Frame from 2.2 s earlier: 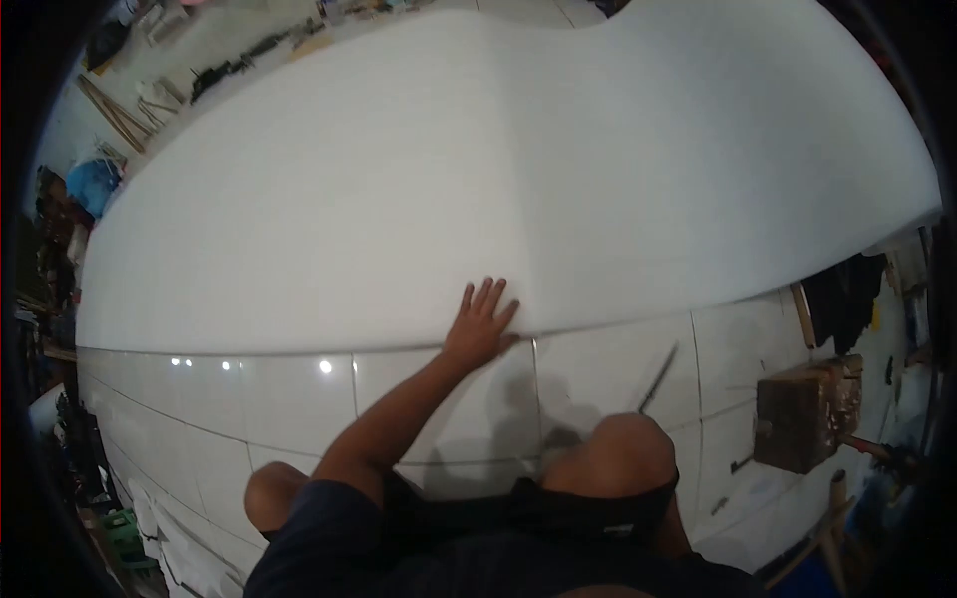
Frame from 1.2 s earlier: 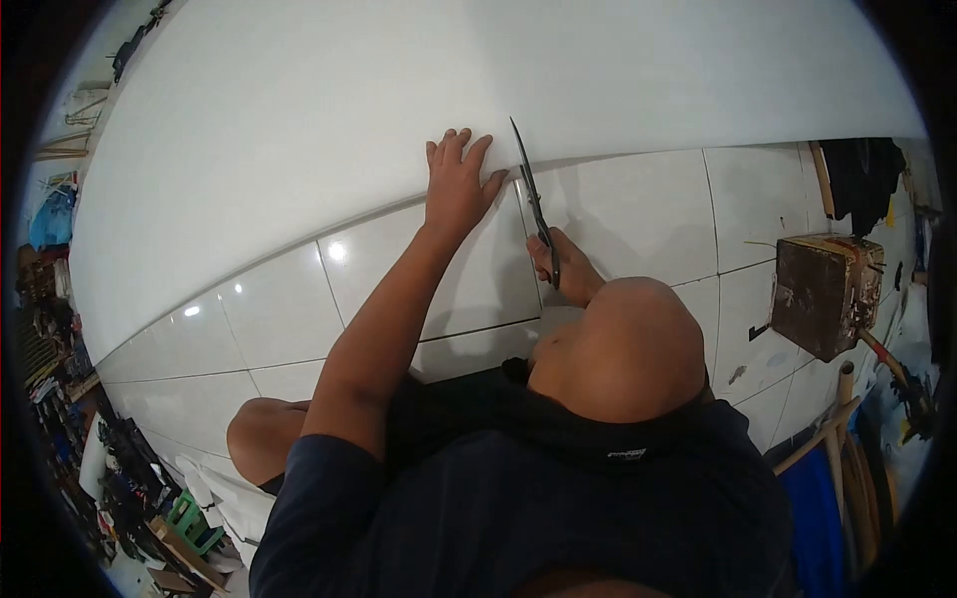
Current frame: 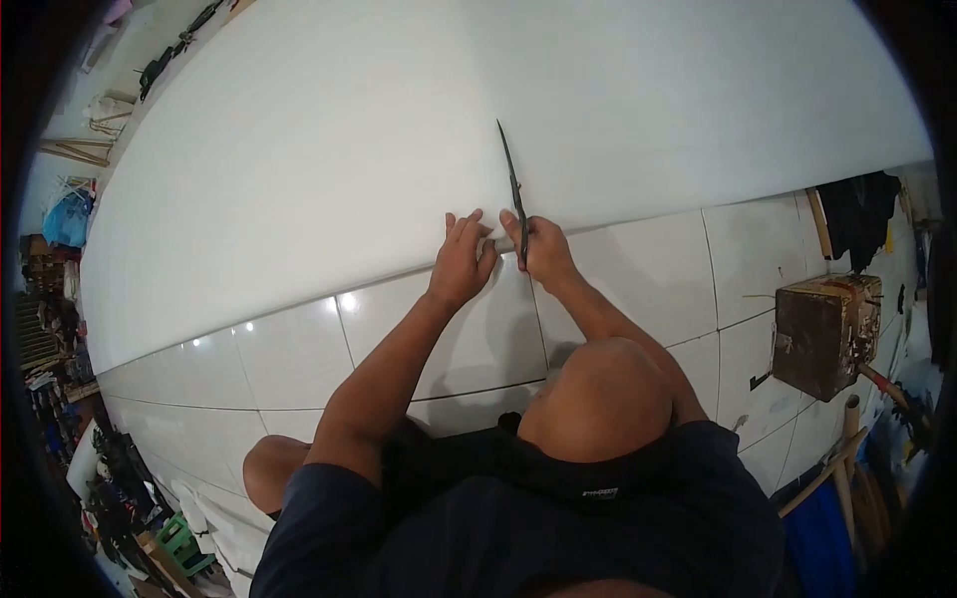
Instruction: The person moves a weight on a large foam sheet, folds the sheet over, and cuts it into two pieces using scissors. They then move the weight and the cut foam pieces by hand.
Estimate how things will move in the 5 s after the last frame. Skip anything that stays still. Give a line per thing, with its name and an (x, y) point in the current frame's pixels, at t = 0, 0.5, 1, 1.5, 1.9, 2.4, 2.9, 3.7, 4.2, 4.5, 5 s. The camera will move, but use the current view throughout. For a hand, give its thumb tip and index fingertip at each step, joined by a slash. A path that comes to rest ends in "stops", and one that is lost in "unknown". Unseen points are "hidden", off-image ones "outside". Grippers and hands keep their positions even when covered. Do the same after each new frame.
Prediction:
large black scissors: (516, 194) (502, 133) (489, 91) (477, 49) (470, 39) (461, 21) outside outside outside outside outside
left hand: (489, 241)/(487, 222) (486, 248)/(480, 215) (483, 250)/(480, 223) (477, 194)/(457, 173) (433, 85)/(397, 75) (432, 92)/(399, 77) (433, 97)/(399, 82) outside outside (419, 0)/outside (419, 0)/outside
right hand: (505, 213)/(521, 246) (490, 130)/(506, 168) (479, 88)/(497, 127) (462, 48)/(482, 78) (462, 39)/(478, 72) (453, 30)/(469, 57) outside/(454, 6) outside outside outside outside

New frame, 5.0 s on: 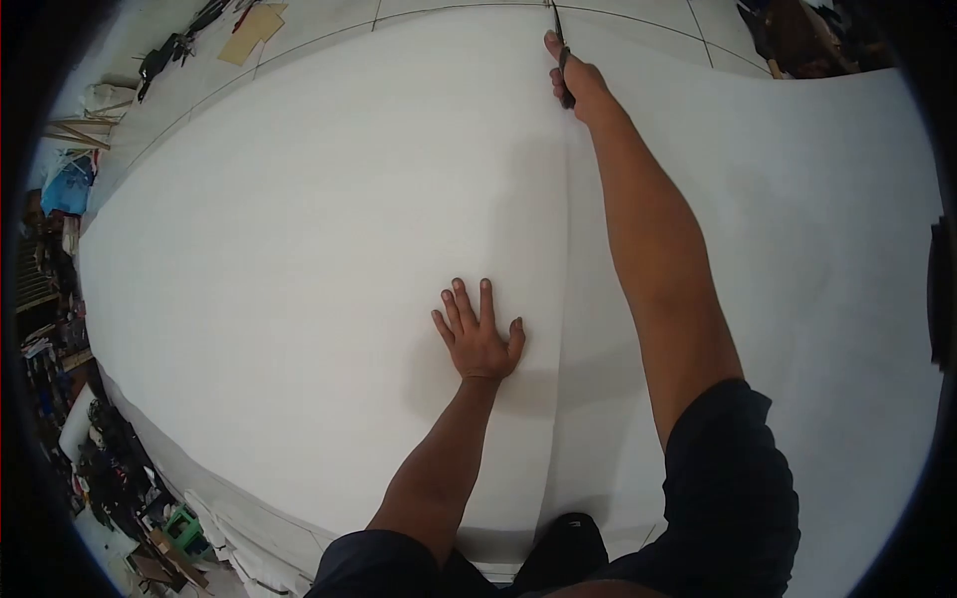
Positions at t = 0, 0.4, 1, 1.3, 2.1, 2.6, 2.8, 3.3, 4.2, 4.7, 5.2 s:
large black scissors: (561, 48) (646, 252) (636, 568) (634, 553) (625, 551) stops
white foam roll with loose end: (785, 292) (785, 292) (785, 292) (785, 292) (785, 292) (717, 496) (718, 525) (623, 543) stops
folded white foam sheet: (321, 284) (321, 284) (321, 284) (321, 284) (321, 284) (321, 284) (321, 284) (321, 284) (474, 575) (480, 576) (484, 568)
left hand: (514, 321)/(482, 283) (511, 310)/(481, 272) (523, 353)/(504, 321) (500, 558)/(499, 551) outside outside outside outside (523, 559)/(506, 538) stops
right hand: (548, 41)/(558, 77) (621, 301)/(633, 306) (614, 579)/(621, 578) (613, 558)/(619, 561) (576, 534)/(593, 522) (587, 530)/(592, 511) (615, 544)/(627, 527) (526, 560)/(544, 550) (523, 566)/(537, 546) (530, 570)/(529, 551) (531, 561)/(530, 545)

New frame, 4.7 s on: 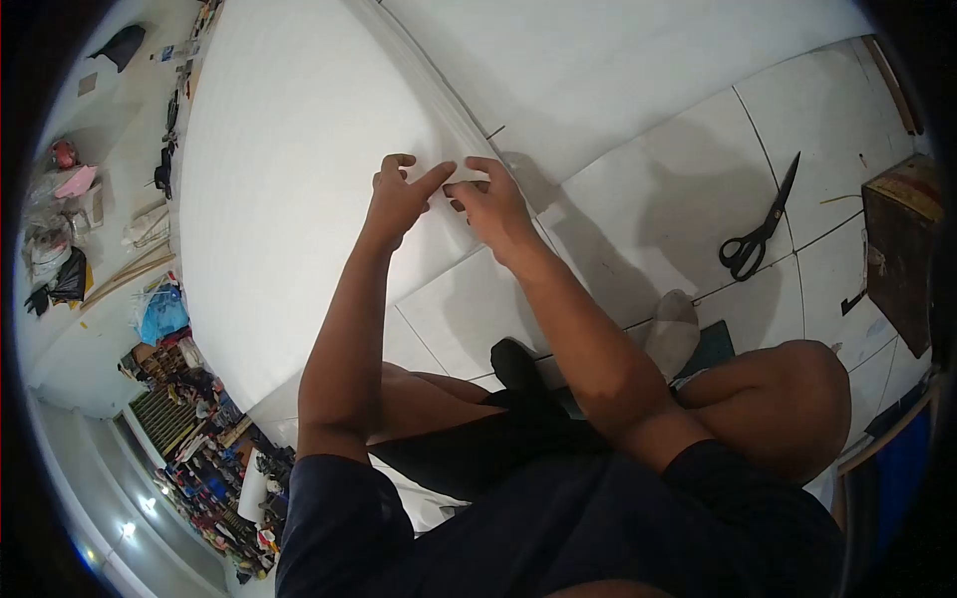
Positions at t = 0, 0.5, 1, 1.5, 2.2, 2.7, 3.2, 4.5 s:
folded white foam sheet: (299, 172) (307, 159) (312, 158) (315, 146) (318, 139) (320, 136) stops
right hand: (449, 186)/(461, 172) (466, 184)/(471, 171) (462, 183)/(479, 167) (459, 185)/(478, 164) (464, 178)/(485, 168) (463, 183)/(489, 164) (488, 166)/(503, 159) (502, 174)/(504, 173)

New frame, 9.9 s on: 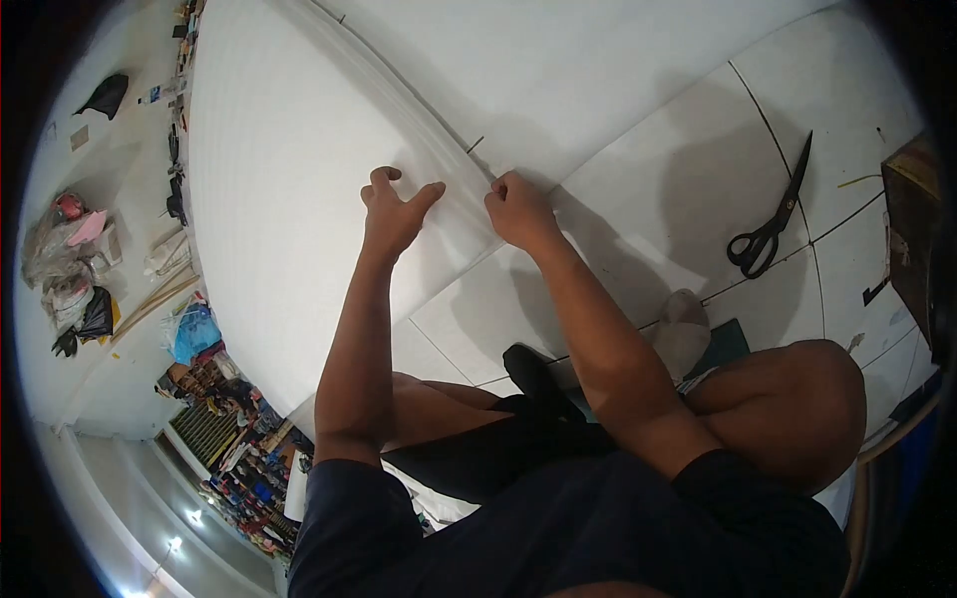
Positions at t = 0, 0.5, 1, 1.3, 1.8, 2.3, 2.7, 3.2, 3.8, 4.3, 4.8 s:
folded white foam sheet: (299, 179) (297, 181) (295, 196) (294, 199) (290, 196) (302, 201) stops
left hand: (442, 189)/(395, 177) (445, 178)/(397, 178) (444, 188)/(395, 180) (445, 190)/(397, 181) (445, 191)/(397, 181) (449, 191)/(387, 176) (450, 191)/(386, 175) (448, 198)/(389, 183) (453, 190)/(388, 174) (462, 204)/(397, 187) (461, 203)/(400, 184)
right hand: (492, 194)/(499, 191) (485, 179)/(498, 191) (476, 182)/(497, 189) (477, 183)/(497, 188) (478, 183)/(498, 185) (423, 114)/(463, 96) unknown

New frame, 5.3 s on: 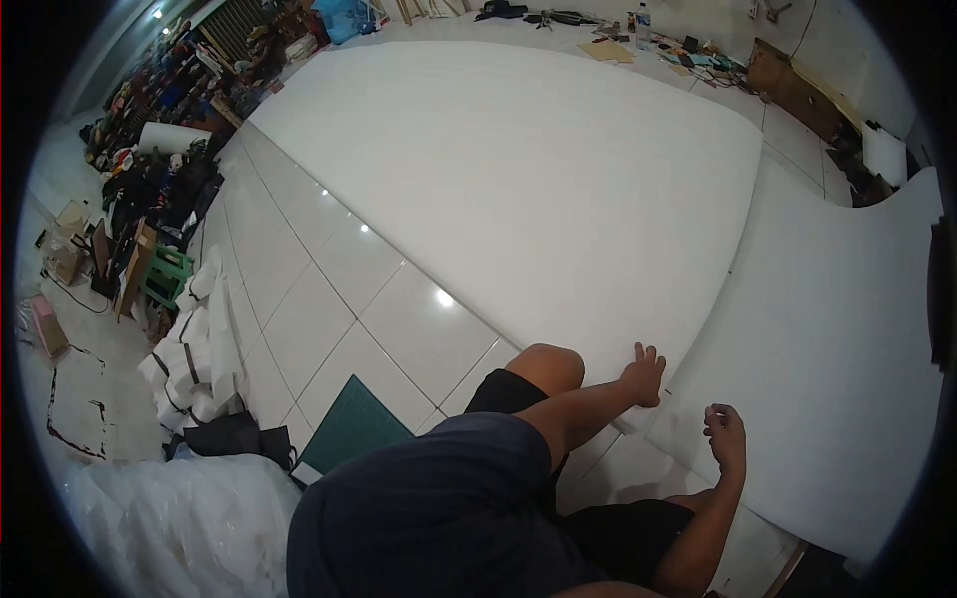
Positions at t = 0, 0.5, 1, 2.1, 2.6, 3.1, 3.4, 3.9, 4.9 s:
white foam roll with loose end: (837, 359) (837, 359) (837, 359) (863, 406) (874, 419) (893, 426) (886, 443) (898, 458) hidden
right hand: (710, 410)/(713, 410) (719, 408)/(722, 408) (761, 427)/(764, 426) unknown

